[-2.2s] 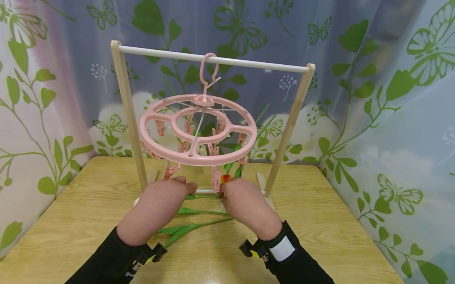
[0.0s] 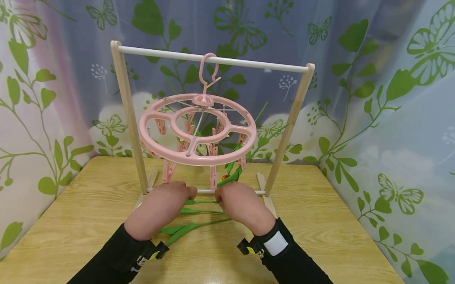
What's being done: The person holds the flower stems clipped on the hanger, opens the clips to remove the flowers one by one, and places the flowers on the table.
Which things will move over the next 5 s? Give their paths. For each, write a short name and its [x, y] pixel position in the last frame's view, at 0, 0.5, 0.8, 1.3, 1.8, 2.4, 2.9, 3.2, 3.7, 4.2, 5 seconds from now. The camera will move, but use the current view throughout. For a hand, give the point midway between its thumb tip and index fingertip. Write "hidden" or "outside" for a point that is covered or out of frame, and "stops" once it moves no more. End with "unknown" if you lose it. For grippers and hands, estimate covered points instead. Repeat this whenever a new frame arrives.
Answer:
cream artificial tulip: [199, 203] [198, 205] [198, 205] [199, 208] [199, 209] stops
left hand: [191, 196] [190, 197] [190, 199] [190, 201] [190, 203] [188, 205] [187, 208] [187, 210] [187, 210] [188, 211] [186, 207]
right hand: [220, 199] [219, 202] [219, 202] [220, 202] [219, 204] [220, 207] [219, 210] [220, 211] [218, 213] stops

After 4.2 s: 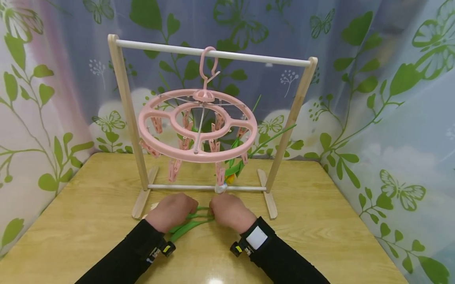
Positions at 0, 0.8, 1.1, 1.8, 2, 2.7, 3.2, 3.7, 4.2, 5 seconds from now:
left hand: [188, 207] [186, 204] [188, 210] [202, 206] [207, 202] [196, 165] [194, 159] [190, 158] [192, 159] [196, 161]
right hand: [218, 210] [216, 210] [218, 209] [215, 210] [217, 204] [223, 192] [229, 162] [226, 158] [234, 153] [223, 159]

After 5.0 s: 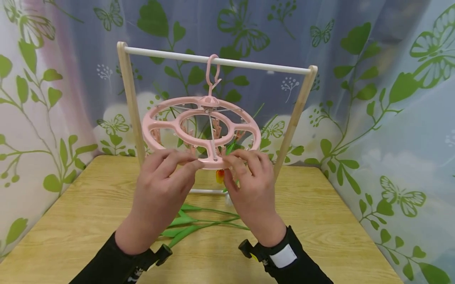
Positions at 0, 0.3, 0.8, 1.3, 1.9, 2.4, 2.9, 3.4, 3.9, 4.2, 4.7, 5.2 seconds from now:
pink round clip hanger: [203, 129] [205, 129] [205, 130] [209, 130] [208, 130] [212, 130] [211, 129] [212, 130] [213, 130] [217, 130] stops
left hand: [199, 164] [196, 158] [199, 160] [193, 158] [197, 160] [189, 155] [196, 160] [192, 158] [198, 160] [191, 156] [201, 161] [191, 155]
right hand: [226, 162] [233, 159] [229, 162] [233, 160] [227, 162] [236, 160] [229, 163] [233, 163] [229, 163] [236, 160] [229, 164] [233, 162]

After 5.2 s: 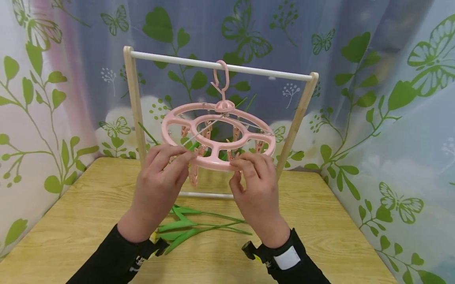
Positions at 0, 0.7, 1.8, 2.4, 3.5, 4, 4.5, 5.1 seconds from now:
cream artificial tulip: [155, 141] [155, 141] [155, 141] [155, 141] [155, 141] [155, 141] [155, 141] [228, 196]
left hand: [194, 158] [206, 164] [199, 161] [206, 167] [196, 162] [186, 155] [200, 167] [219, 195]

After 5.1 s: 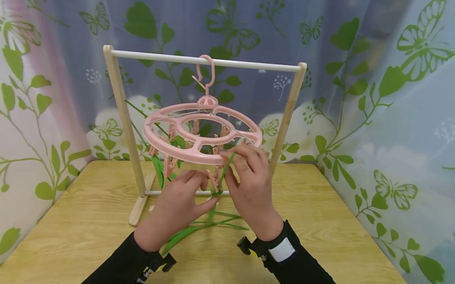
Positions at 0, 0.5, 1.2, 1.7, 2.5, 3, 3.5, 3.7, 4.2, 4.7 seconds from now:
cream artificial tulip: [215, 193] [203, 190] [194, 186] [195, 186] [198, 189] [200, 191] [200, 194] [201, 196] [198, 193] [196, 191]
left hand: [213, 192] [209, 189] [201, 185] [200, 184] [203, 188] [203, 190] [201, 194] [201, 195] [199, 192] [197, 190]
right hand: [224, 157] [223, 158] [260, 154] [222, 167] [216, 175] [216, 175] [220, 171] [217, 172] [215, 172] [216, 185]

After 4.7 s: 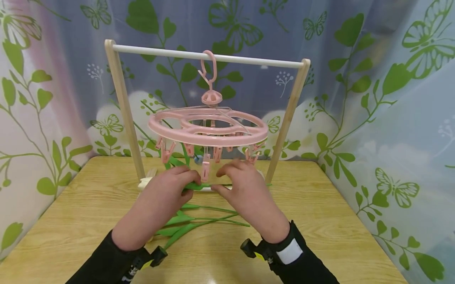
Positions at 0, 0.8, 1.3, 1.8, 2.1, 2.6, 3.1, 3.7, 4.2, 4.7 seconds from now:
cream artificial tulip: [197, 187] [197, 187] [197, 188] [197, 189] [197, 190] [198, 191] [199, 193] [198, 194] [198, 197] [198, 198]
right hand: [217, 181] [218, 187] [216, 187] [216, 187] [216, 189] [215, 191] [215, 192] [216, 195] stops

